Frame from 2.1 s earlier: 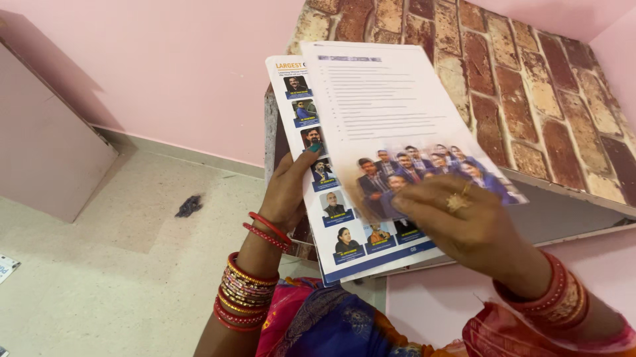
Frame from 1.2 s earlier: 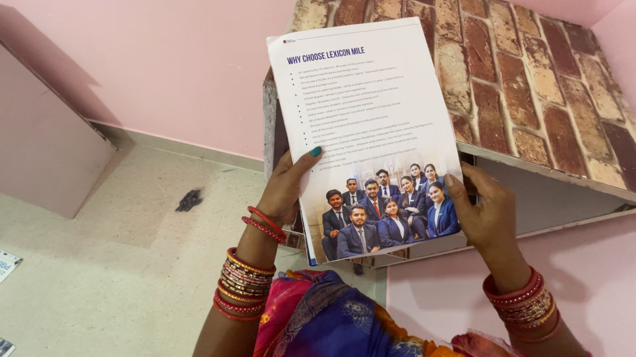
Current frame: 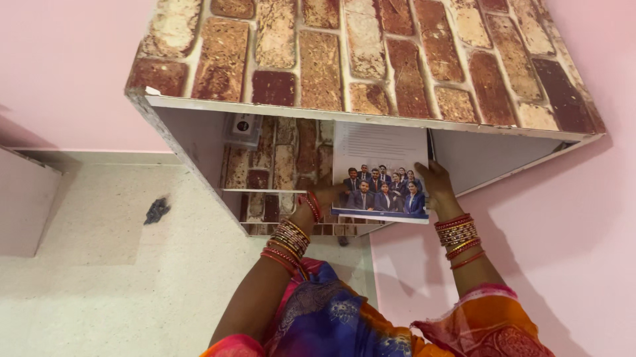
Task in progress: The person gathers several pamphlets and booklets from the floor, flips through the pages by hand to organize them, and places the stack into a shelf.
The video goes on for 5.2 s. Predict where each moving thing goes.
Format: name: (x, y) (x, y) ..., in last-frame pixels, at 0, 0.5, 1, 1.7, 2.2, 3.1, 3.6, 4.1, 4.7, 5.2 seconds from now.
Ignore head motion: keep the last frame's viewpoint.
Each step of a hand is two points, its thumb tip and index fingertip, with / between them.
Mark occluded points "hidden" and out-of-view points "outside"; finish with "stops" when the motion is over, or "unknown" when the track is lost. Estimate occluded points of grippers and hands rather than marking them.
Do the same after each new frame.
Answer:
stack of pamphlets with group photo on top page: (382, 167) (405, 174) (409, 163) (399, 160) (395, 160) (395, 157) (397, 138) (408, 137) hidden hidden
left hand: (347, 186)/(346, 180) (367, 188)/(361, 172) (375, 165)/(368, 154) (377, 190)/(360, 158) (371, 194)/(362, 161) (366, 186)/(360, 156) (358, 180)/(361, 153) (339, 224)/(335, 195) (198, 346)/(187, 334) outside
right hand: (415, 168)/(414, 165) (436, 189)/(437, 180) (439, 178)/(443, 167) (419, 187)/(430, 172) (400, 194)/(408, 168) (395, 194)/(402, 166) (396, 188)/(404, 160) (348, 215)/(342, 192) outside outside

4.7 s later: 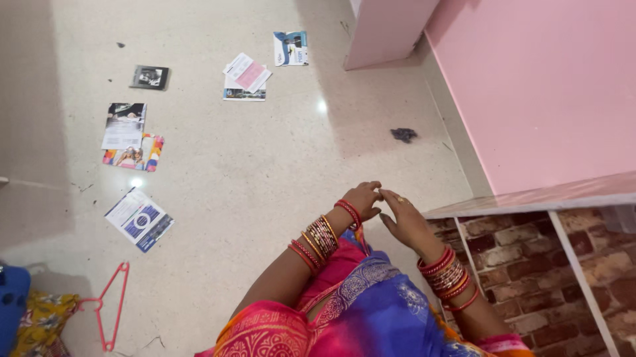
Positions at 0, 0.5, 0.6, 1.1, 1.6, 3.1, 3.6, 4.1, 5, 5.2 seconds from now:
white CUPP career pamphlet: (124, 126) (124, 126) (124, 126) (124, 126) (124, 126) (124, 126) (148, 155) (164, 153) (161, 130) (154, 155)
left hand: (377, 212)/(380, 200) (321, 186)/(321, 172) (318, 181)/(319, 170) (278, 160)/(276, 159) (248, 149)/(243, 151) (175, 191)/(172, 194) (158, 185)/(144, 192) (163, 182)/(147, 188) (151, 174)/(151, 177) (142, 168)/(147, 168)
right hand: (382, 217)/(381, 191) (322, 183)/(309, 165) (318, 174)/(307, 162) (282, 152)/(267, 146) (241, 141)/(227, 140) (185, 150)/(184, 151) (168, 143)/(161, 133) (179, 143)/(178, 132) (160, 112)/(160, 113) (147, 134)/(148, 136)

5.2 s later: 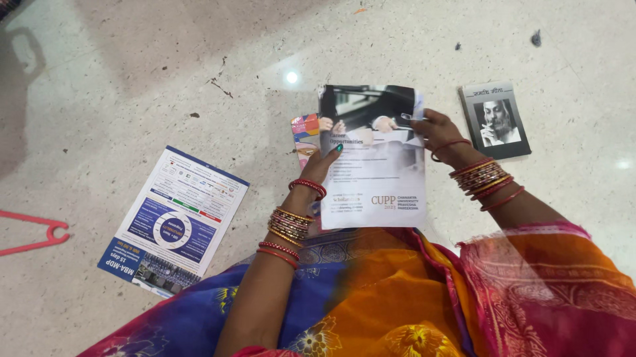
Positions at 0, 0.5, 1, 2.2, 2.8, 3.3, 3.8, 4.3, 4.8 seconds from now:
white CUPP career pamphlet: (372, 157) (243, 97) (204, 98) (309, 147) (302, 153) (336, 137) (369, 135) (344, 139) (401, 91)
blue and white MBA-MDP flyer: (175, 224) (175, 224) (175, 224) (175, 224) (181, 207) (221, 171) (264, 134) (399, 170) (432, 162)
colourful bordered card with two women: (306, 139) (344, 164) (383, 148) (401, 134) stops
left hand: (333, 150)/(337, 150) (237, 118)/(237, 118) (203, 122)/(199, 122) (258, 137)/(254, 134) (192, 191)/(149, 180) (195, 140)/(195, 137) (245, 102)/(256, 92) (373, 148)/(371, 141) (373, 161)/(371, 154)
right hand: (418, 120)/(412, 120) (383, 169)/(391, 156) (430, 153)/(440, 146) (355, 135)/(354, 127) (340, 149)/(351, 136) (375, 119)/(374, 112) (409, 124)/(404, 118) (435, 124)/(423, 133) (458, 140)/(457, 135)

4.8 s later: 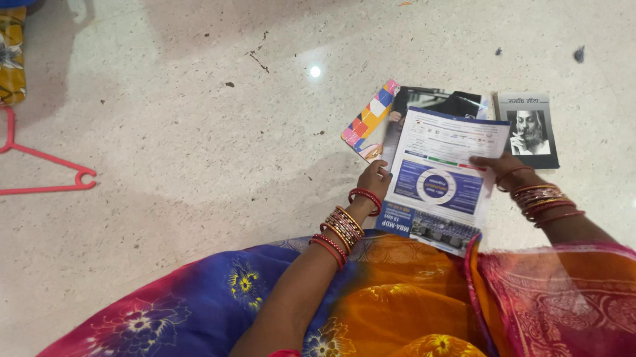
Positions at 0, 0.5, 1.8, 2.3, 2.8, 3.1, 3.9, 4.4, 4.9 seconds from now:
white CUPP career pamphlet: (422, 107) (411, 105) (364, 176) (326, 141) (305, 141) (302, 140) hidden hidden hidden
blue and white MBA-MDP flyer: (442, 180) (433, 179) (437, 162) (376, 175) (353, 172) (352, 170) (350, 167) (360, 176) (349, 226)
colourful bordered card with two women: (372, 123) (372, 123) (372, 123) (372, 123) (419, 137) (438, 129) (458, 92) (446, 75) (383, 137)
left hand: (385, 172)/(383, 166) (370, 164)/(371, 167) (350, 176)/(350, 172) (347, 179)/(346, 177) (326, 176)/(325, 174) (325, 175)/(324, 173) (324, 175)/(324, 172) (333, 181)/(333, 179) (337, 184)/(337, 185)
right hand: (470, 162)/(469, 157) (461, 154)/(452, 152) (472, 131)/(464, 136) (421, 143)/(420, 142) (444, 166)/(448, 147) (483, 144)/(481, 139) (503, 120)/(500, 114) (499, 115)/(494, 113) (419, 176)/(419, 174)

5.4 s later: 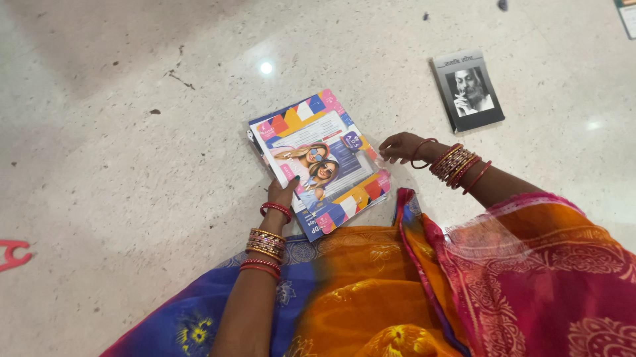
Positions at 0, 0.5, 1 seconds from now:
grey book with bearded man's portrait: (467, 91) (467, 91) (471, 75)
right hand: (385, 152)/(385, 150) (458, 134)/(470, 116) (472, 113)/(505, 98)

